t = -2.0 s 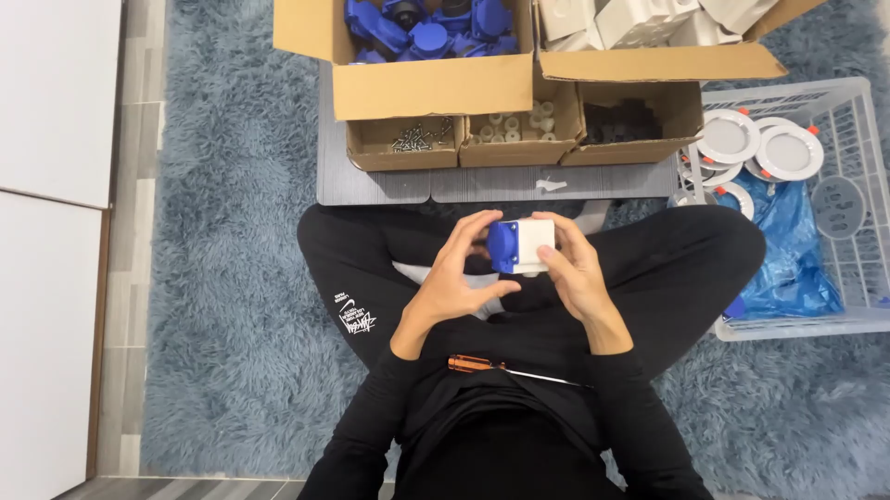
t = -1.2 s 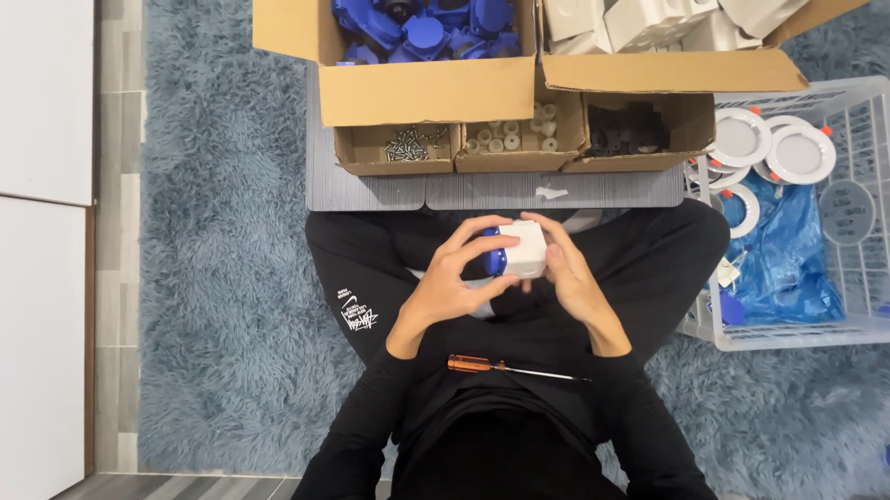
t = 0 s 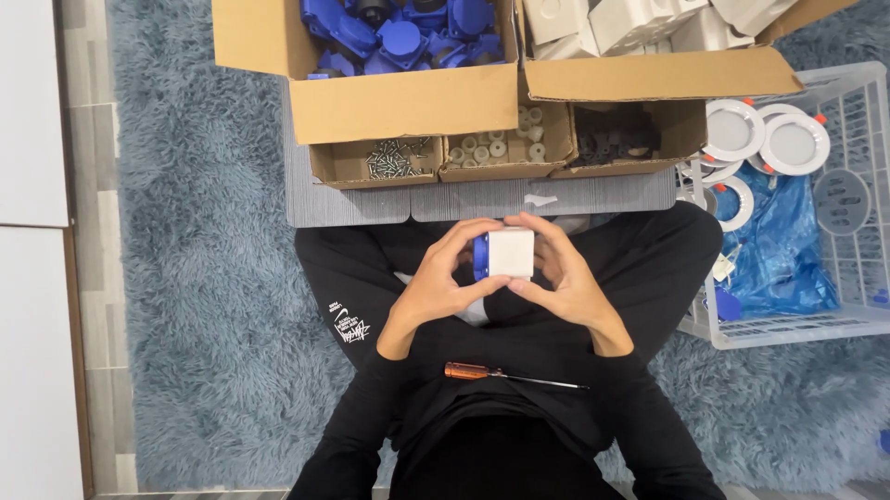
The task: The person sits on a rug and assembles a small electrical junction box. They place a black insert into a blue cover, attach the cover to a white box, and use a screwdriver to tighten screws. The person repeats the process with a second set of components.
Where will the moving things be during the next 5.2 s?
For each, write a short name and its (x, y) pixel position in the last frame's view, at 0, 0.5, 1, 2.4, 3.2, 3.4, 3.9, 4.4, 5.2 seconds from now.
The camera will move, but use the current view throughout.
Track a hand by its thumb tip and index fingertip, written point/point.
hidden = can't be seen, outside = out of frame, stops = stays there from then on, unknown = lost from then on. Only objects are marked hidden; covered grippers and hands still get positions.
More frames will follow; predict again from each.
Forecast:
left hand: (506, 280)/(499, 223) (500, 274)/(484, 212) (507, 279)/(498, 227) (505, 277)/(503, 230) (509, 280)/(501, 224) (511, 286)/(510, 234) (507, 276)/(498, 223) (514, 292)/(491, 209) (515, 284)/(508, 223)
right hand: (507, 285)/(520, 213) (506, 270)/(514, 212) (522, 251)/(512, 213) (522, 266)/(518, 206) (511, 290)/(520, 215) (527, 251)/(517, 217) (510, 289)/(516, 228) (514, 277)/(521, 218) (525, 266)/(527, 216)

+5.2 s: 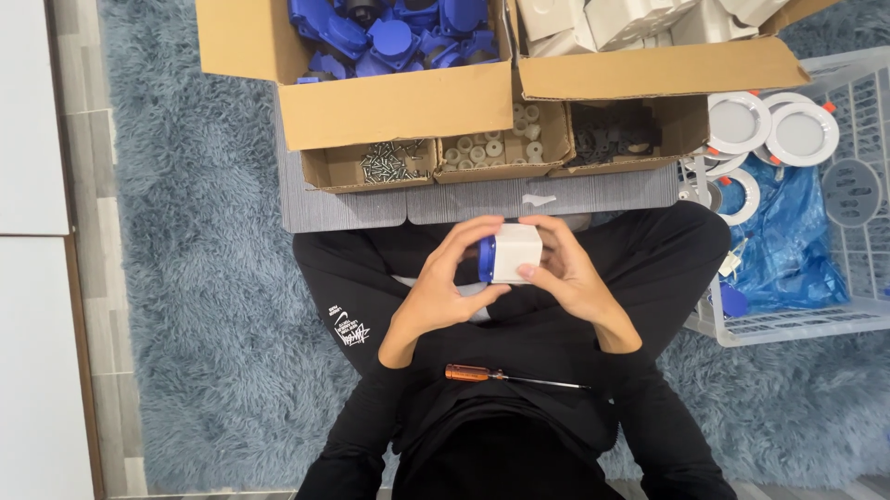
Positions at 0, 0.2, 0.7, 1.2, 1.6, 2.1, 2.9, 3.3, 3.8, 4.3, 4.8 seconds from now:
white junction box with blue cover: (510, 254) (507, 254) (517, 262) (640, 276) (821, 246) (768, 279) (785, 283) stops
left hand: (510, 288)/(502, 227) (506, 283)/(491, 218) (514, 292)/(520, 252) (537, 301)/(541, 262) (550, 318)/(558, 278) (559, 324)/(571, 291) outside outside outside outside outside
right hand: (521, 268)/(523, 216) (510, 286)/(521, 225) (520, 284)/(528, 227) (626, 303)/(633, 250) (791, 247)/(846, 221) (748, 266)/(761, 262) (400, 295)/(409, 304) (404, 282)/(404, 300) (405, 280)/(403, 303) (404, 280)/(401, 304) (402, 279)/(394, 301)

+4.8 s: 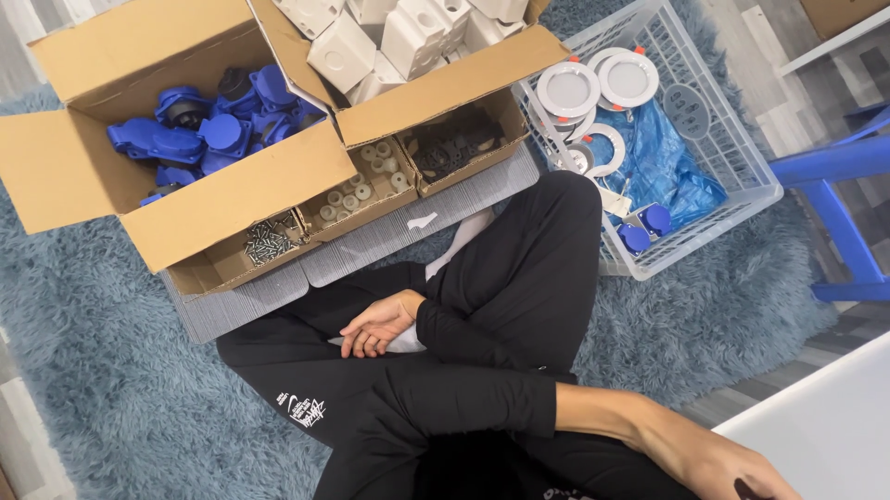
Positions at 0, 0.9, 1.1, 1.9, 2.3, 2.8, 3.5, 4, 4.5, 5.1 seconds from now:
blue socket cover with black core: (238, 90) (238, 90) (238, 90) (238, 90) (238, 90) (238, 90) (238, 90) (244, 76) (185, 54) (344, 278)
left hand: outside outside outside (738, 488)/outside (743, 486)/outside (233, 103)/(214, 114) (271, 110)/(234, 87) (269, 99)/(221, 56) (219, 78)/(178, 21) (365, 302)/(356, 265)
right hand: (343, 333)/(344, 357) (341, 333)/(342, 357) (340, 334)/(341, 358) (338, 331)/(342, 358) (341, 328)/(344, 355) (342, 327)/(345, 352) (345, 325)/(348, 349) (360, 330)/(366, 347) (408, 296)/(407, 297) (453, 160)/(441, 139)

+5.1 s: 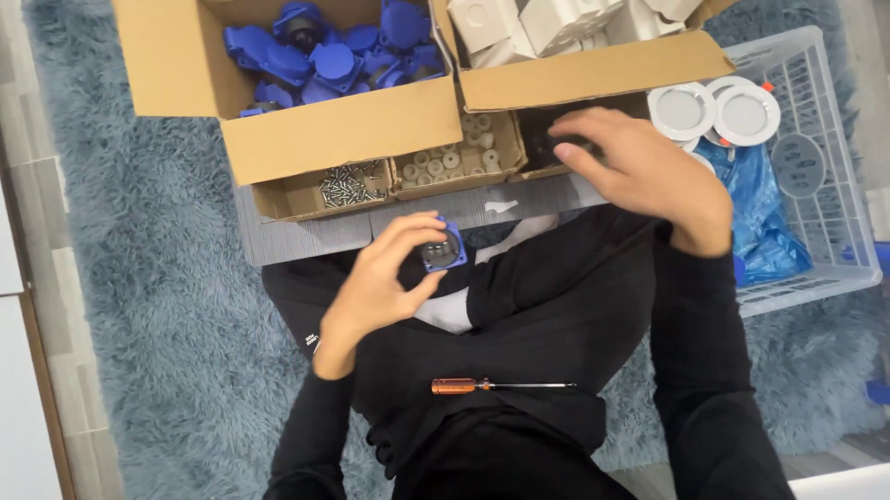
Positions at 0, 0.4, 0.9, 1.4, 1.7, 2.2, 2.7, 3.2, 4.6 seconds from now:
blue socket cover with black core: (442, 249) (443, 230) (446, 222) stops
black gasket insert: hidden hidden hidden (593, 147) (525, 201) (451, 224) stops
left hand: (439, 276)/(443, 238) (442, 249)/(451, 224) (445, 245)/(443, 214) (447, 247)/(434, 211) (429, 251)/(413, 224) (434, 243)/(438, 240) (432, 234)/(439, 228) (433, 234)/(441, 229) (457, 248)/(427, 223)
right hand: (570, 155)/(561, 131) (547, 144)/(570, 116) (576, 134)/(574, 119) (581, 135)/(577, 124) (550, 209)/(562, 186) (471, 231)/(471, 221) (467, 225)/(463, 222) (464, 222)/(461, 220) (468, 233)/(464, 231)

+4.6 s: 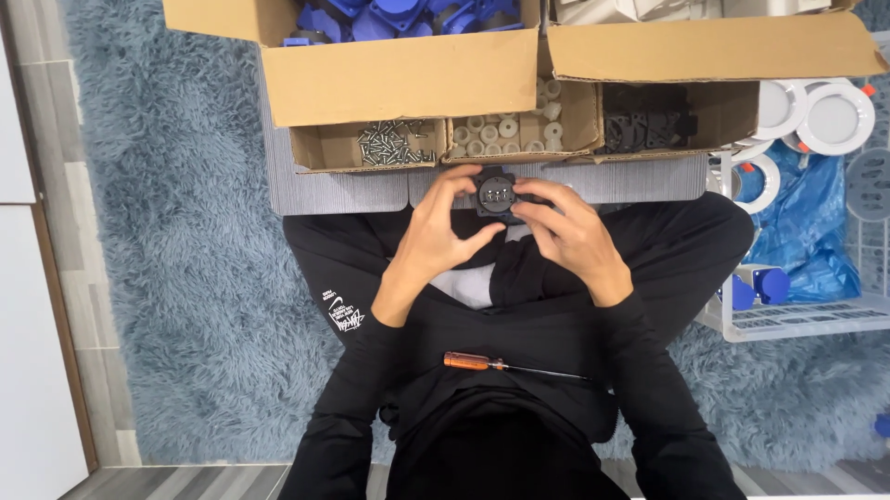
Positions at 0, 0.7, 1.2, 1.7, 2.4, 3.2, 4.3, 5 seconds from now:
blue socket cover with black core: (495, 194) (498, 195) (504, 206) (511, 218) (515, 225) (517, 233) (509, 241) (507, 242)
black gasket insert: (495, 194) (498, 195) (504, 206) (511, 217) (515, 224) (518, 232) (510, 239) (509, 240)
left hand: (502, 224)/(474, 192) (499, 215)/(474, 174) (501, 227)/(481, 190) (508, 237)/(496, 200) (512, 242)/(499, 212) (492, 231)/(496, 211) (484, 237)/(502, 196) (485, 237)/(501, 201)
right hand: (518, 209)/(514, 207) (518, 209)/(515, 208) (534, 196)/(528, 188) (533, 205)/(532, 201) (533, 211)/(532, 206) (545, 209)/(539, 197) (532, 216)/(524, 206) (530, 220)/(526, 215)

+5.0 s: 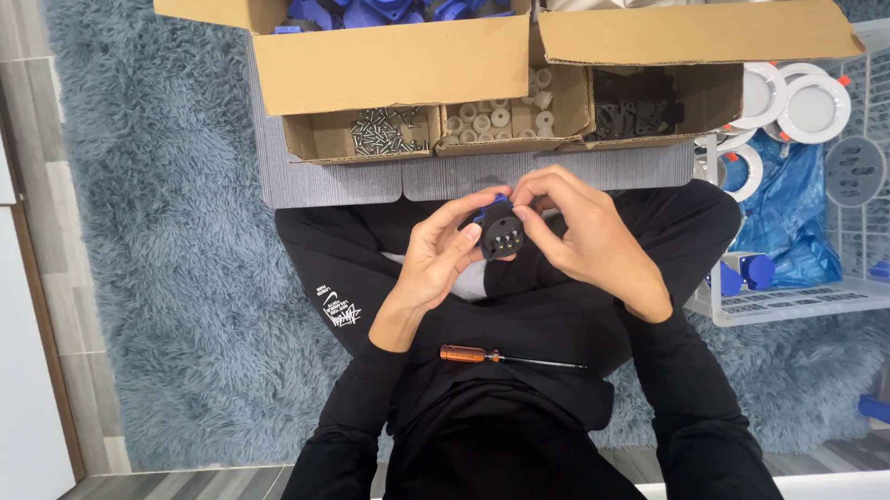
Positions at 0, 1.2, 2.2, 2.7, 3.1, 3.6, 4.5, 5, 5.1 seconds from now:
blue socket cover with black core: (499, 231) (488, 217) (464, 215) (444, 214) (440, 218) (453, 233) (505, 241) stops
black gasket insert: (501, 231) (488, 218) (466, 217) (445, 214) (441, 218) (457, 233) hidden hidden hidden
white plastic box housing: hidden hidden hidden (813, 88) (583, 221) (523, 227) (517, 230) (504, 231) (505, 231)
left hand: (477, 229)/(491, 192) (481, 246)/(478, 179) (453, 245)/(446, 189) (441, 239)/(433, 181) (446, 243)/(426, 182) (476, 276)/(442, 198) (539, 278)/(502, 194) (512, 243)/(514, 203) (513, 245)/(507, 194)
right hand: (521, 209)/(517, 204) (514, 235)/(508, 186) unknown

